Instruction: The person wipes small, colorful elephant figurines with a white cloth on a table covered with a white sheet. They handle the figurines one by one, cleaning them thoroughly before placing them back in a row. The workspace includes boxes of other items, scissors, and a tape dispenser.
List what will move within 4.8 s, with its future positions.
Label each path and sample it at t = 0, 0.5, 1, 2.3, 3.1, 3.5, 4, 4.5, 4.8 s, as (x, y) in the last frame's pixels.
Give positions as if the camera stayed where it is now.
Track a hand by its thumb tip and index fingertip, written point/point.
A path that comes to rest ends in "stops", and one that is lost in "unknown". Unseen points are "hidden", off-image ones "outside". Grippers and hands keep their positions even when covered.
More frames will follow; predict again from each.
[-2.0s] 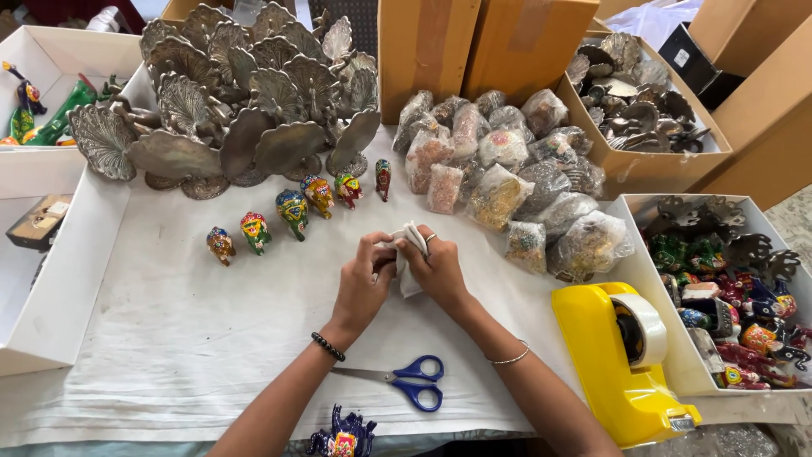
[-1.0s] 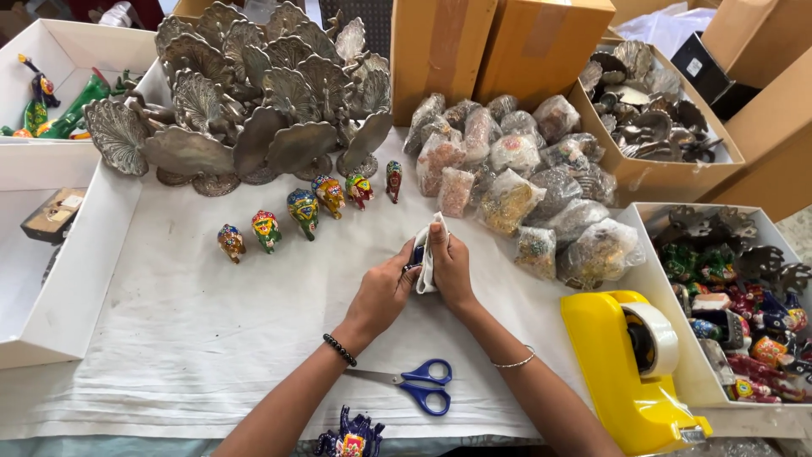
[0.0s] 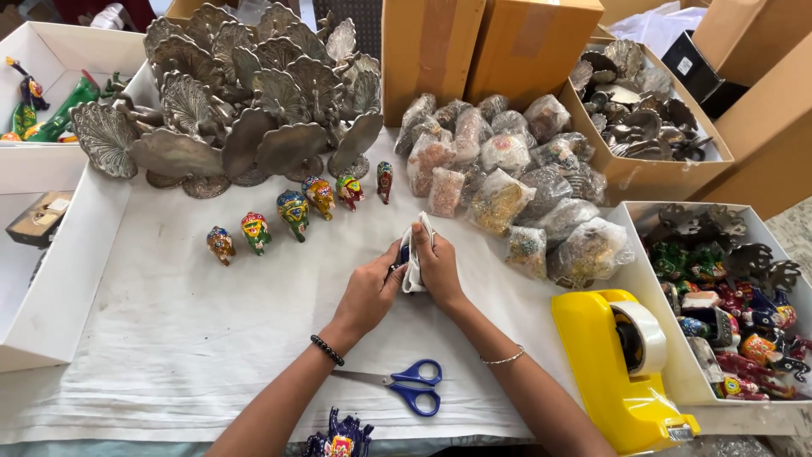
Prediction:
left hand: (405, 266)/(401, 238) (404, 266)/(398, 239) (404, 266)/(400, 238) (404, 266)/(397, 239) (405, 264)/(398, 238) (404, 264)/(397, 238) (404, 264)/(398, 238) (413, 273)/(409, 249) (413, 275)/(407, 266)

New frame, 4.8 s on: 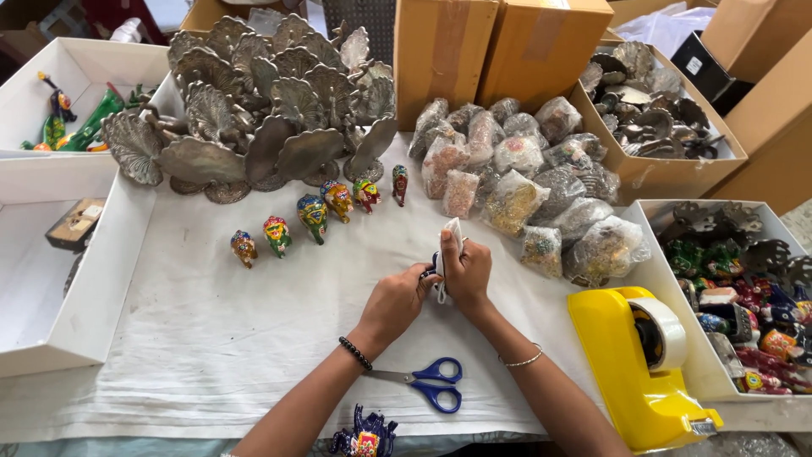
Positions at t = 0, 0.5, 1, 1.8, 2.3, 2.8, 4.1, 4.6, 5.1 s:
white cloth: (445, 260) (438, 266) (439, 264) (437, 270) (433, 272) (428, 266) (419, 262) (436, 250) (432, 246)
dark blue elephant figurine with yellow saddle: (433, 269) (437, 291) (436, 286) (429, 281) (430, 284) (420, 275) (395, 250) (394, 239) (401, 239)
left hand: (437, 278)/(430, 270) (446, 292)/(423, 293) (437, 291)/(426, 294) (439, 283)/(420, 288) (440, 285)/(424, 293) (426, 268)/(416, 269) (394, 246)/(398, 233) (376, 243)/(382, 236) (383, 243)/(385, 231)
right hand: (445, 233)/(449, 259) (443, 233)/(436, 272) (431, 239)/(433, 262) (431, 238)/(417, 260) (423, 241)/(420, 261) (426, 241)/(415, 251) (431, 233)/(413, 246) (450, 227)/(433, 236) (450, 226)/(429, 226)

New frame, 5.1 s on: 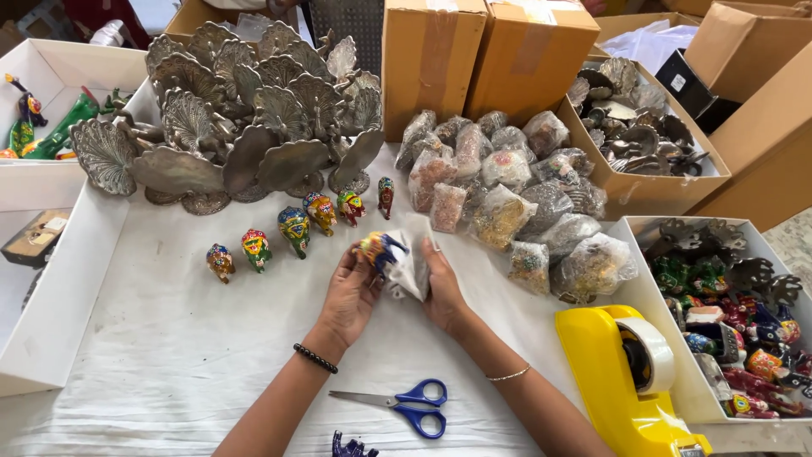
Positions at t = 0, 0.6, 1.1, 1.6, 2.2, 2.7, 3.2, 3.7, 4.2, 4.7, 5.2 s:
white cloth: (411, 259) (403, 258) (403, 263) (393, 276) (396, 281) (394, 282) (371, 280) (356, 283) (353, 283) stops
dark blue elephant figurine with yellow saddle: (379, 251) (377, 242) (380, 250) (365, 256) (376, 257) (372, 255) (350, 241) (110, 257) (143, 239) (173, 263) (191, 273)
left hand: (361, 255)/(363, 243) (364, 255)/(364, 251) (370, 248)/(382, 253) (352, 244)/(368, 259) (367, 247)/(376, 266) (379, 254)/(374, 257) (359, 244)/(344, 233) (136, 244)/(93, 260) (172, 233)/(112, 225) (190, 266)/(159, 251) (294, 230)/(282, 207)
right hand: (430, 239)/(408, 238) (390, 270)/(387, 253) (393, 277)/(388, 258) (399, 277)/(393, 269) (402, 271)/(391, 255) (393, 274)/(394, 267) (377, 300)/(360, 293) (376, 303)/(367, 298) (374, 303)/(366, 298) (371, 303)/(364, 300) (368, 296)/(360, 293)

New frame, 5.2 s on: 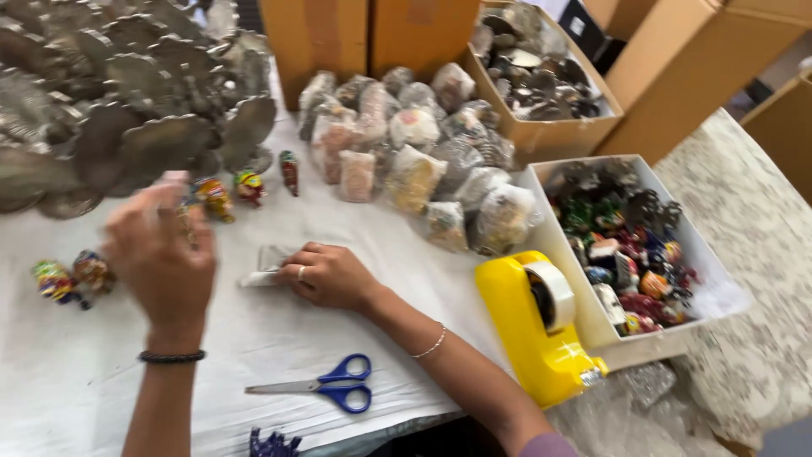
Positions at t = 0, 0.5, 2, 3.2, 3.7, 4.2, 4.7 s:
white cloth: (266, 268) (292, 266) (330, 263) (329, 216) (340, 223) (332, 225) (326, 233)
red elephant figurine: hidden hidden (571, 169) (339, 234) (353, 236) (348, 238) (345, 244)
green elephant figurine with red saddle: (158, 241) (158, 241) (158, 241) (158, 241) (158, 241) (158, 241) (159, 259)
left hand: (191, 217)/(169, 192) (597, 253)/(599, 242) (589, 186)/(586, 143) (275, 229)/(318, 216) (239, 235)/(236, 228) (270, 291)/(262, 268) (193, 290)/(153, 228)
right hand: (290, 282)/(281, 279) (311, 280)/(305, 279) (331, 260)/(321, 253) (349, 217)/(338, 210) (364, 215)/(349, 210) (350, 223)/(338, 215) (349, 226)/(338, 220)

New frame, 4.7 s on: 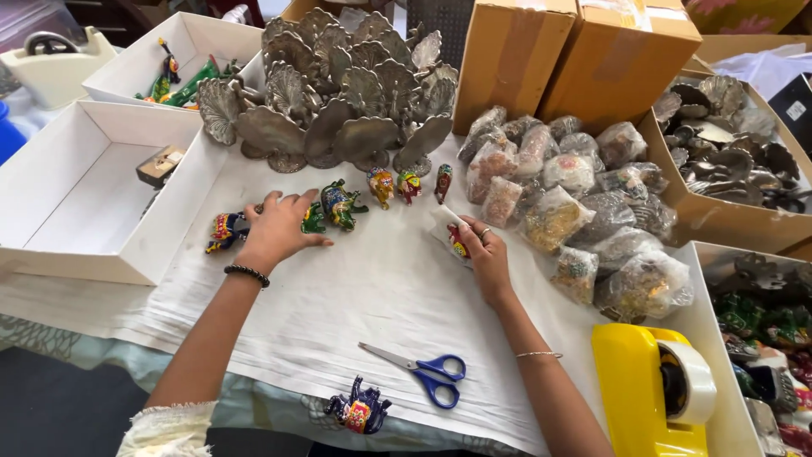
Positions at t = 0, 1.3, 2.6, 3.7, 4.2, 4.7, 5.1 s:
white cloth: (444, 227) (447, 227) (444, 237) (341, 230) stops
dark blue elephant figurine with yellow saddle: (226, 231) (226, 231) (226, 231) (226, 231) (206, 236) (225, 242) (240, 246)
red elephant figurine: (458, 240) (459, 240) (448, 272) stops
green elephant figurine with red saddle: (312, 217) (300, 222) (367, 254) (418, 283) stops
small brown elephant figurine: (285, 214) (285, 214) (285, 214) (285, 214) (271, 213) (298, 231) (296, 232)
large green elephant figurine with blue saddle: (339, 204) (339, 204) (339, 204) (288, 193) (278, 189) (278, 189) (299, 188)
yellow-orange elephant figurine: (382, 185) (382, 185) (382, 185) (382, 185) (370, 177) (335, 179) (338, 180)
left hand: (331, 245)/(317, 191) (333, 233)/(332, 175) (358, 238)/(349, 230) (364, 307)/(357, 304) (275, 217)/(231, 200) (308, 239)/(271, 226) (312, 201)/(288, 165)
right hand: (466, 226)/(456, 219) (463, 226)/(455, 220) (462, 229)/(446, 242) (271, 206)/(303, 192) (359, 178)/(372, 163) (319, 185)/(337, 179) (322, 195)/(336, 173)

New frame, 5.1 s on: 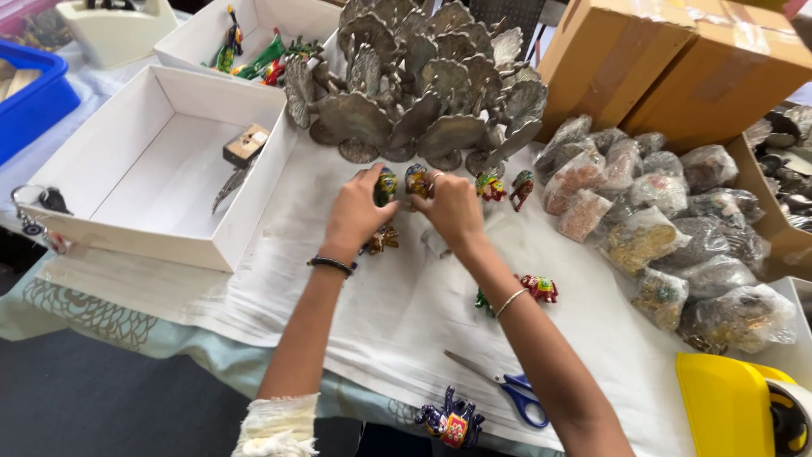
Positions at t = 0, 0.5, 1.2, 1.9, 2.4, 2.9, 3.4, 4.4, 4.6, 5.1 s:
white cloth: (435, 241) (442, 243) (445, 294) stops
dark blue elephant figurine with yellow saddle: (322, 242) (341, 250) (399, 244) (459, 237) (462, 247) (462, 247) (462, 247) (454, 220) (450, 203) (442, 192)
small brown elephant figurine: (381, 237) (381, 237) (381, 237) (381, 237) (387, 237) (440, 235) (508, 238) hidden hidden (511, 242)
left hand: (399, 202)/(378, 163) (361, 244)/(324, 215) (447, 227)/(446, 184) (468, 252)/(458, 216) (404, 254)/(367, 238) (420, 253)/(415, 239) (470, 267)/(447, 222) (463, 239)/(447, 224) (461, 247)/(440, 222) (449, 243)/(417, 209)
right hand: (410, 197)/(426, 176) (433, 235)/(455, 201) (521, 239)/(519, 235) (527, 230)/(528, 223) (478, 248)/(468, 223) (496, 259)/(492, 221) (519, 224)/(506, 223) (455, 225)/(466, 220) (450, 202)/(462, 204) (438, 192)/(450, 194)

